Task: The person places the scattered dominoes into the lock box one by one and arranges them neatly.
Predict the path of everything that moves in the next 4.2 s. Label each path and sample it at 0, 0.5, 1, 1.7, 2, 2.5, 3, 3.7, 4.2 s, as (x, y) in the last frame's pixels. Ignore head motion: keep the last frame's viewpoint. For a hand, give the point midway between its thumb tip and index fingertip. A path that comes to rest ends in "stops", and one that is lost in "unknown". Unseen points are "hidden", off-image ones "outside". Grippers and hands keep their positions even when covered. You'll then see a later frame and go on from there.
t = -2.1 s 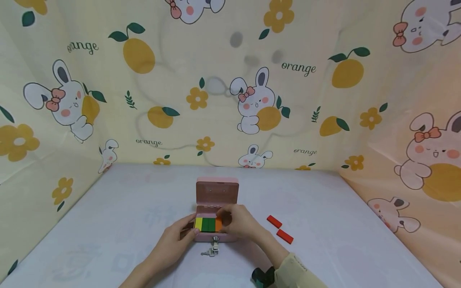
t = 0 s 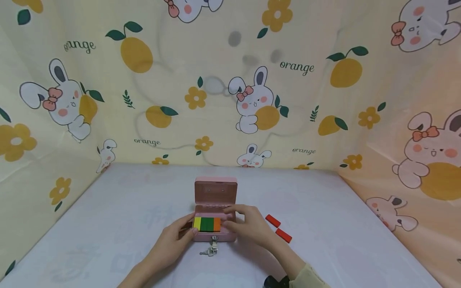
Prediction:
right hand: (228, 218) (269, 216) (288, 223) (287, 225) (287, 226) (285, 230) (285, 234) stops

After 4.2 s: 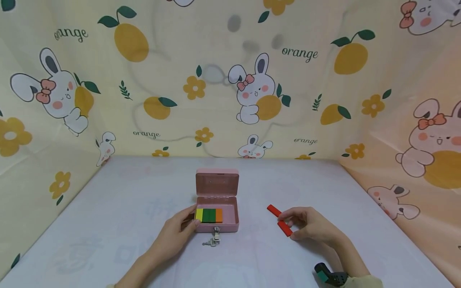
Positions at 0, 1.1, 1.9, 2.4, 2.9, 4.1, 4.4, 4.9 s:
red domino: (285, 229) (283, 228) (283, 227) (283, 226) (283, 224) (281, 223) (279, 223) (274, 217)
right hand: (288, 228) (287, 226) (287, 225) (287, 224) (287, 223) (285, 222) (283, 222) (278, 215)

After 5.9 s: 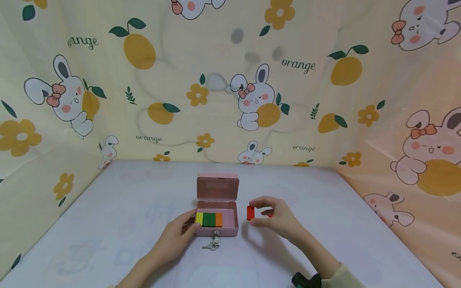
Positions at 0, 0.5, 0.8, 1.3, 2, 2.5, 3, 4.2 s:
red domino: (251, 213) (237, 213) (233, 213) (228, 217) (225, 219) stops
right hand: (254, 212) (240, 212) (235, 212) (230, 216) (228, 218) (228, 219) (227, 219) (236, 212)

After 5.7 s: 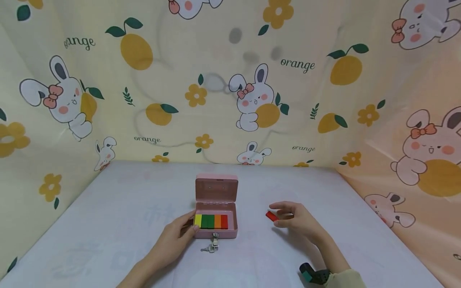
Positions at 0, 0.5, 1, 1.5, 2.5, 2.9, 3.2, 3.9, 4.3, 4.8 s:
red domino: (272, 216) (273, 217) (271, 219) (271, 220) (271, 220) (271, 220) (270, 218) (268, 217) (266, 217) (260, 216)
right hand: (276, 215) (275, 217) (274, 220) (274, 221) (274, 220) (274, 219) (274, 217) (272, 216) (270, 216) (263, 215)

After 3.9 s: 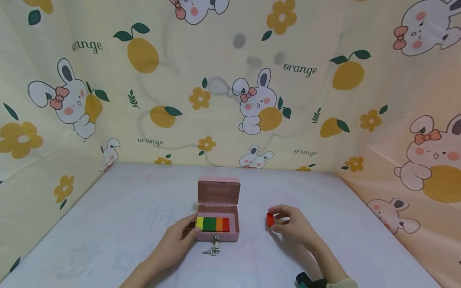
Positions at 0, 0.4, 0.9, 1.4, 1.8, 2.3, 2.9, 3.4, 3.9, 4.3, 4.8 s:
red domino: (270, 220) (268, 220) (263, 219) (241, 217) (234, 219) (230, 222) stops
right hand: (274, 219) (272, 219) (265, 219) (244, 216) (235, 217) (232, 220) (231, 221) (232, 221) (231, 222) (231, 220) (236, 218)

